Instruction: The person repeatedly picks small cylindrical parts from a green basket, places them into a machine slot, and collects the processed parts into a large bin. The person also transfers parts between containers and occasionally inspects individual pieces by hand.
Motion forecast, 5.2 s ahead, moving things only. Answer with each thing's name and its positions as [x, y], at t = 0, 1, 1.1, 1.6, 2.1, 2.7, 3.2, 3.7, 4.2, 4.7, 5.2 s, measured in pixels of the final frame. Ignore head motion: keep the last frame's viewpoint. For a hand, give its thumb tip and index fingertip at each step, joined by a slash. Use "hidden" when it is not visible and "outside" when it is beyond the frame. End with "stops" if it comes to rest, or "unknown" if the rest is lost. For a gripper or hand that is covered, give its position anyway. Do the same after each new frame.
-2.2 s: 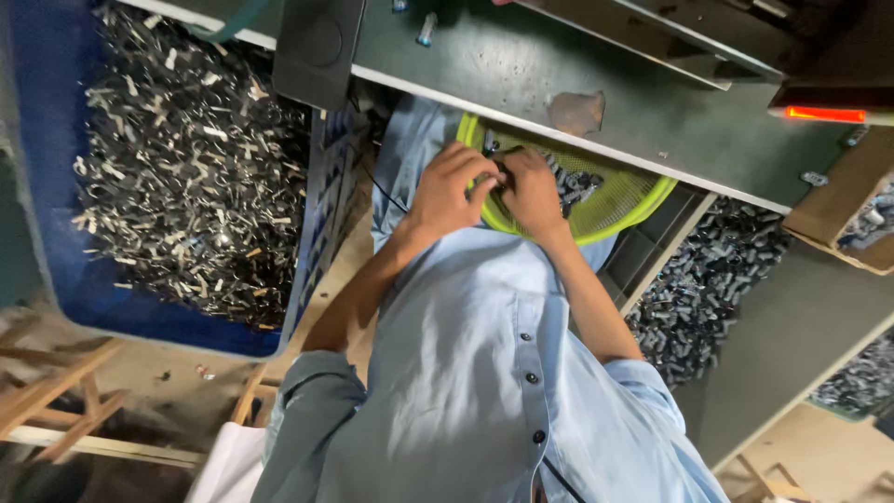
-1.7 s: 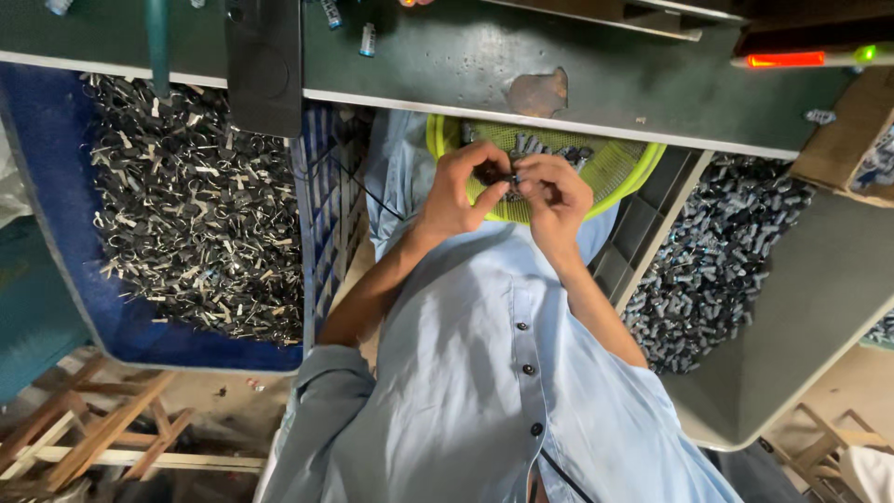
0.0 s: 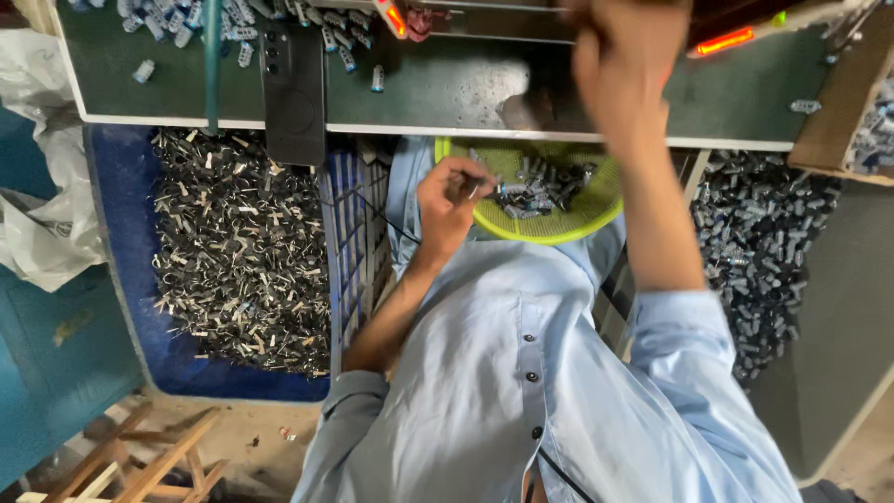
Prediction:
small gray cylindrical part with blue cap: hidden [481, 196] [484, 180] [493, 197] [526, 170] [512, 224] [515, 241] [509, 250] [517, 272] [498, 221] [748, 183]
left hand: [487, 185]/[480, 174] [456, 208]/[450, 189] [464, 207]/[456, 185] [489, 207]/[466, 211] [312, 240]/[362, 228] [514, 234]/[509, 209] [516, 253]/[516, 224] [523, 247]/[514, 227] [506, 258]/[526, 246] [501, 221]/[521, 201] [493, 197]/[495, 162]
right hand: [581, 51]/[583, 32] [489, 191]/[512, 185] [495, 184]/[513, 177] [499, 194]/[525, 188] [528, 184]/[540, 163] [523, 232]/[526, 213] [525, 229]/[523, 227] [499, 247]/[494, 243] [524, 270]/[502, 258] [500, 225]/[487, 223] [745, 181]/[746, 173]

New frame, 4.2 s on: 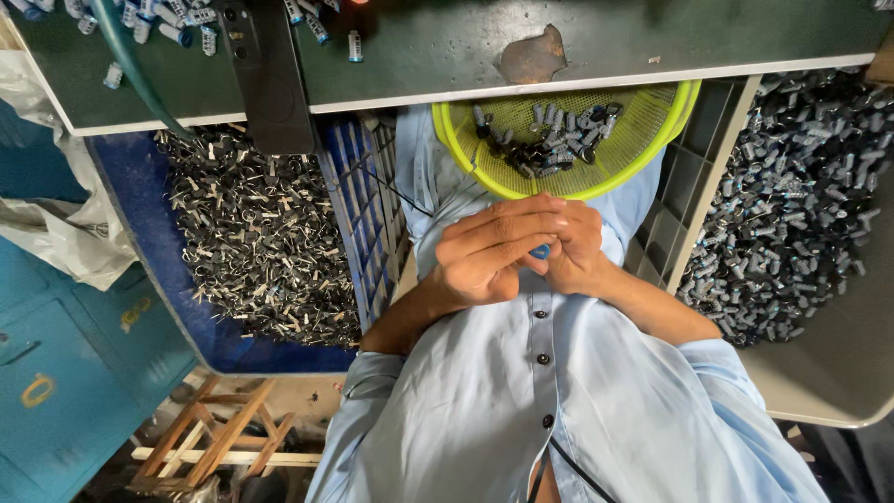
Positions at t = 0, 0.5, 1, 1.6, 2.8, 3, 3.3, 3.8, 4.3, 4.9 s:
small gray cylindrical part with blue cap: [539, 251] [515, 190] [816, 113] hidden hidden hidden hidden hidden hidden hidden
left hand: [525, 241]/[545, 228] [517, 195]/[538, 170] [511, 155]/[509, 116] [538, 145]/[540, 117] [676, 166]/[675, 138] [697, 193]/[698, 173] [631, 210]/[622, 204] [567, 125]/[603, 79] [564, 122]/[609, 83] [545, 106]/[570, 77]
right hand: [547, 246]/[523, 232] [520, 191]/[505, 188] [812, 111]/[814, 101] outside outside/[887, 351] [891, 289]/[883, 349] unknown

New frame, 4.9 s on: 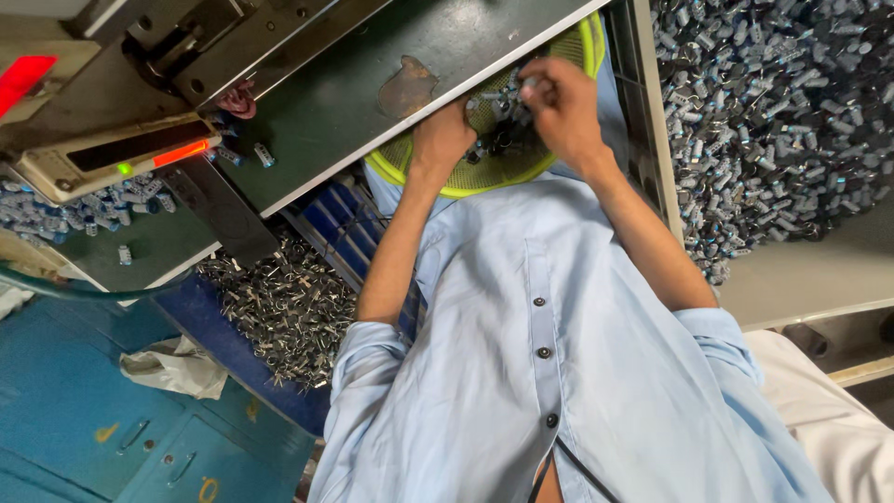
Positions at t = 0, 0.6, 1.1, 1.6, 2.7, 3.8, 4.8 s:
small gray cylindrical part with shiny blue cap: hidden hidden hidden [593, 137] [542, 143] [563, 155] [603, 125]
small gray cylindrical part with dark blue cap: hidden hidden hidden hidden hidden [514, 154] [537, 119]
left hand: [471, 107]/[481, 69] [449, 116]/[451, 100] [522, 173]/[529, 140] [500, 113]/[532, 60] [555, 150]/[549, 128] [508, 142]/[510, 171] [547, 123]/[554, 104]
right hand: [517, 82]/[516, 66] [492, 122]/[494, 102] [520, 111]/[491, 128] [608, 104]/[592, 122] [546, 131]/[531, 131] [570, 159]/[555, 152] [609, 134]/[591, 118]

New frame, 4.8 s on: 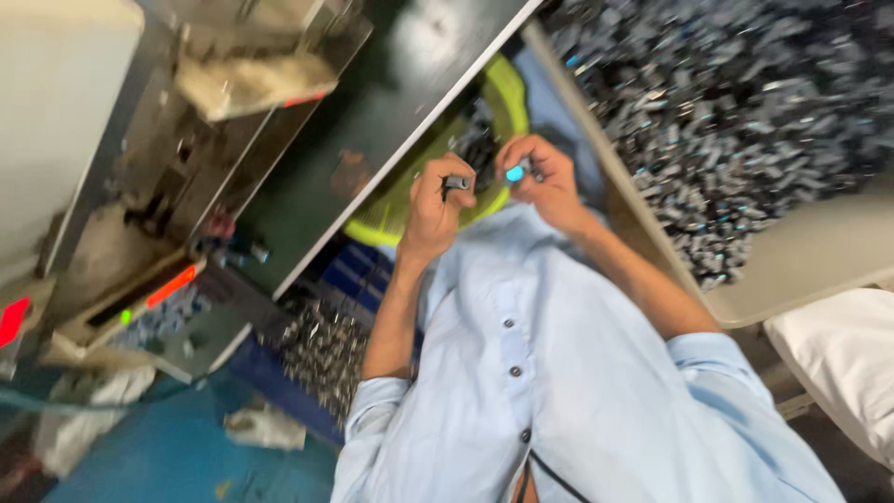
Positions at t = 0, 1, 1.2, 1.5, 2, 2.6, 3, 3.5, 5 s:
left hand: [470, 181]/[465, 168] [512, 100]/[500, 79] [465, 138]/[454, 124] [448, 158]/[442, 150] [452, 201]/[445, 186] [477, 193]/[465, 165] [410, 202]/[402, 175] [406, 201]/[406, 182] [434, 174]/[443, 164]

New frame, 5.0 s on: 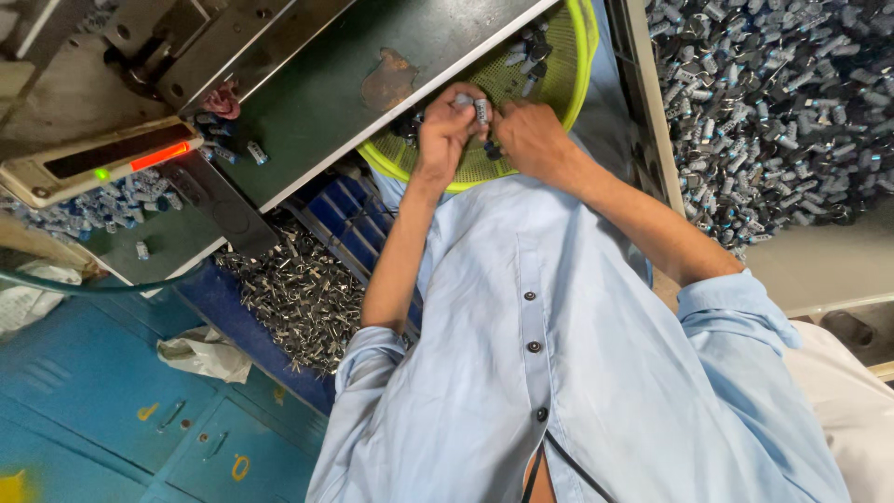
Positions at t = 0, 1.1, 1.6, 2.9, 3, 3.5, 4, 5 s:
small gray cylindrical part with blue cap: [482, 110] hidden [559, 69] hidden hidden hidden hidden hidden
small gray cylindrical part: hidden hidden [573, 125] [727, 139] [732, 156] [716, 175] hidden hidden
left hand: [479, 94]/[491, 85] [551, 26]/outside [556, 53]/[574, 58] outside outside [486, 124]/[451, 76] [635, 70]/[656, 54] outside
right hand: [496, 139]/[492, 113] [527, 159]/[518, 141] [558, 135]/[577, 111] [716, 95]/[747, 96] [718, 118]/[741, 120] [695, 159]/[724, 151] outside outside

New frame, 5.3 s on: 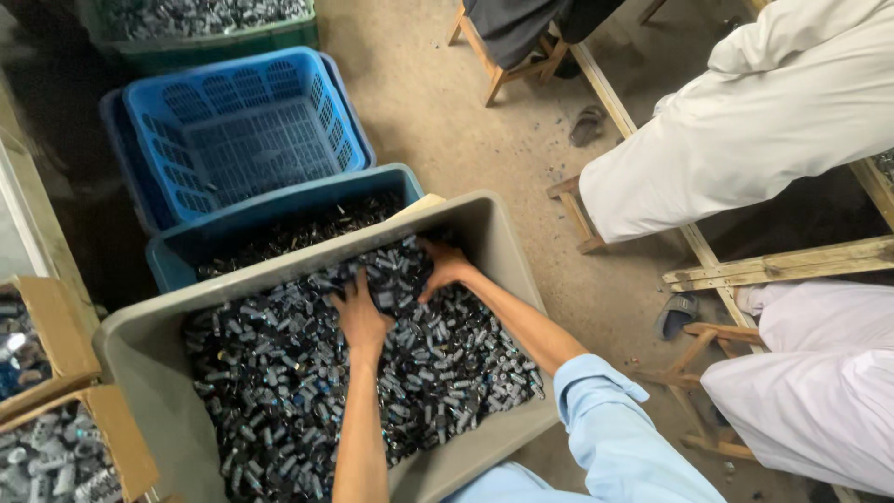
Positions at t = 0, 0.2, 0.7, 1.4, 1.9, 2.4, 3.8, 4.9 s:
double handful of gray and black parts: [397, 279] [396, 285] [393, 291] [386, 327] [412, 457] outside outside outside
left hand: [391, 316]/[361, 257] [398, 317]/[360, 258] [400, 319]/[368, 260] [396, 347]/[354, 292] [419, 500]/[361, 443] outside [431, 384]/[396, 304] [419, 383]/[408, 332]
right hand: [411, 309]/[404, 230] [403, 320]/[390, 237] [405, 331]/[377, 249] [399, 371]/[362, 286] outside/[385, 425] outside [432, 400]/[407, 296] [423, 409]/[397, 339]

